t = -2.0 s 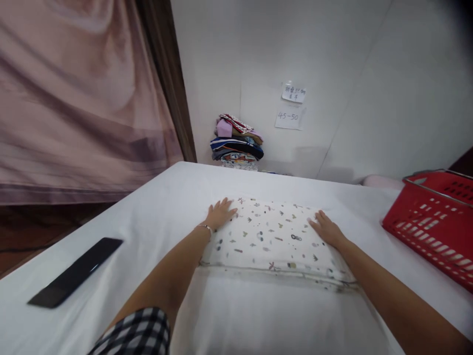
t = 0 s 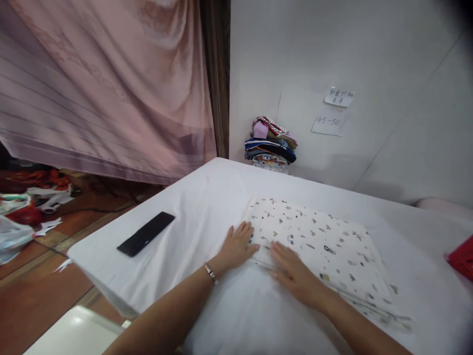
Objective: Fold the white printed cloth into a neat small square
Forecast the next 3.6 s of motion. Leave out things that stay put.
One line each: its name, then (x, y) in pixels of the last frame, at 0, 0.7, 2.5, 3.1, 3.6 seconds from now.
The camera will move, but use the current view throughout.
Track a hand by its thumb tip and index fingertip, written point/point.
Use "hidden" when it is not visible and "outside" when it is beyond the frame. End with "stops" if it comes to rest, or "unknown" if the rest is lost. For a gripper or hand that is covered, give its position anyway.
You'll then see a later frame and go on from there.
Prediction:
white printed cloth: (318, 245) (318, 245) (318, 245) (337, 225) (338, 236)
left hand: (258, 247)/(256, 229) (266, 221)/(262, 210) (262, 193)/(255, 189) (308, 247)/(309, 247) (301, 243)/(303, 242)
right hand: (275, 273)/(270, 246) (314, 260)/(309, 245) (359, 218)/(368, 216) (392, 267)/(393, 279) (381, 266)/(390, 277)

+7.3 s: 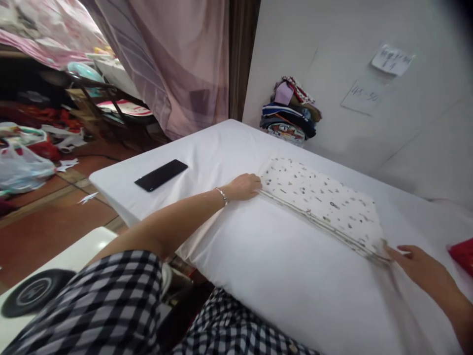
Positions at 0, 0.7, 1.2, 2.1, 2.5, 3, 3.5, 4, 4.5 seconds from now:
white printed cloth: (321, 202) (324, 198) (326, 201) (323, 203) (325, 201) (325, 201) (321, 190) (317, 190) (308, 193)
left hand: (258, 191)/(260, 190) (256, 182)/(251, 186) (250, 185)/(254, 186) (249, 187)/(251, 188) (249, 186)/(250, 185) (253, 183)/(249, 183) (247, 184)/(248, 180) stops
right hand: (384, 244)/(395, 247) (312, 215)/(308, 213) (258, 186)/(257, 187) (262, 185)/(257, 181) (256, 190)/(252, 187) (266, 186)/(260, 184) (263, 169)/(266, 163) (266, 164)/(270, 159) (282, 166)/(284, 160)

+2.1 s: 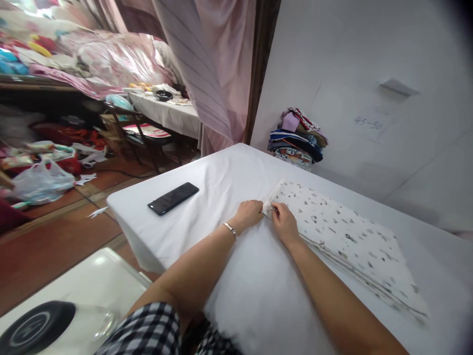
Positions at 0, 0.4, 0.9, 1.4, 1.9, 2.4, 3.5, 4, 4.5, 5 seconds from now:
white printed cloth: (341, 237) (343, 234) (343, 234) (337, 221) (333, 221) (323, 223) (321, 219) (326, 220) (326, 221) (332, 223)
left hand: (260, 213)/(262, 213) (261, 212)/(261, 210) (264, 209)/(260, 208) (259, 210)/(259, 205) (259, 209)/(259, 206) (260, 207)/(259, 203) (272, 208)/(268, 214) (271, 208)/(268, 212) (272, 208)/(269, 212) (284, 216)/(281, 216)
right hand: (275, 212)/(269, 207) (267, 216)/(263, 212) (279, 213)/(271, 210) (274, 193)/(277, 186) (277, 189)/(280, 183) (293, 190)/(295, 185) (351, 218)/(354, 212) (390, 244)/(398, 241) (391, 263)/(392, 269) (400, 270)/(391, 265)

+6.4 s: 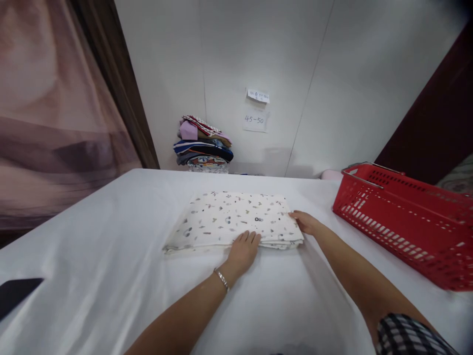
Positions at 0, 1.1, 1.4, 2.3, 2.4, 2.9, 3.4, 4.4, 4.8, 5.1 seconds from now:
white printed cloth: (238, 220) (236, 221) (237, 220) (255, 229) (255, 227) (218, 225) (209, 238) (209, 230) (212, 227) (212, 227)
left hand: (251, 245)/(260, 237) (285, 245)/(290, 237) (287, 245)/(290, 236) (299, 249)/(303, 243) (293, 244)/(299, 238) (207, 231)/(206, 223) (191, 248)/(191, 242) (179, 254)/(182, 247) (171, 251)/(176, 247) (171, 256)/(161, 252)

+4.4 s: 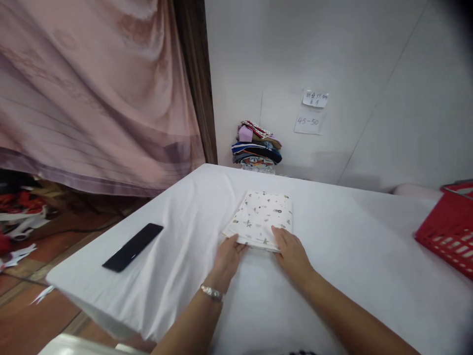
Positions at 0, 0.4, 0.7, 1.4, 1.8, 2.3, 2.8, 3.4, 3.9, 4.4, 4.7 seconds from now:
white printed cloth: (262, 219) (265, 217) (265, 217) (278, 227) (296, 236) (297, 232) stops
left hand: (240, 232)/(241, 227) (234, 228)/(237, 225) (233, 232)/(226, 227) (263, 246)/(258, 250) (251, 225)/(252, 228) (252, 218)/(254, 214) (249, 215)/(252, 212) (253, 220)/(258, 218) (249, 218)/(252, 220) (245, 224)/(254, 219) (249, 223)/(256, 218)
right hand: (282, 248)/(271, 226) (263, 246)/(256, 226) (269, 246)/(259, 228) (314, 240)/(300, 233) (342, 250)/(332, 240) (296, 273)/(291, 249) (296, 256)/(292, 254) (295, 249)/(294, 258) (293, 259)/(291, 265) (297, 272)/(286, 258) (310, 283)/(291, 260)

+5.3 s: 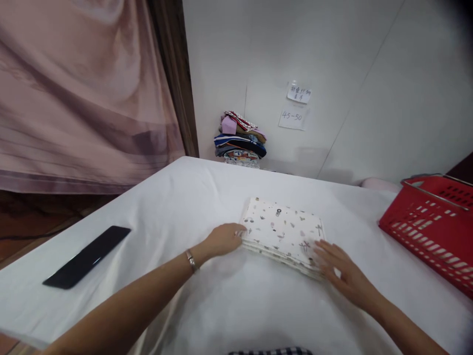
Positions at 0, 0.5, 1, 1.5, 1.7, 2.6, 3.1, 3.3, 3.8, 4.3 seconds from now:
white printed cloth: (282, 234) (280, 237) (280, 237) (281, 233) (281, 234) (269, 213) (271, 218) (274, 216) (275, 219) hidden
left hand: (240, 236)/(246, 232) (251, 216)/(246, 214) (269, 211)/(262, 201) (256, 207)/(250, 201) (254, 207)/(245, 208) (251, 215)/(249, 207) (238, 229)/(238, 223) (223, 246)/(225, 237) (173, 311)/(182, 294) (193, 304)/(204, 274)
right hand: (324, 268)/(313, 250) (291, 235)/(294, 224) (281, 220)/(286, 207) (299, 216)/(301, 208) (301, 219)/(304, 211) (280, 210)/(280, 204) (294, 240)/(290, 226) (295, 241)/(292, 226) (287, 240)/(287, 225) unknown

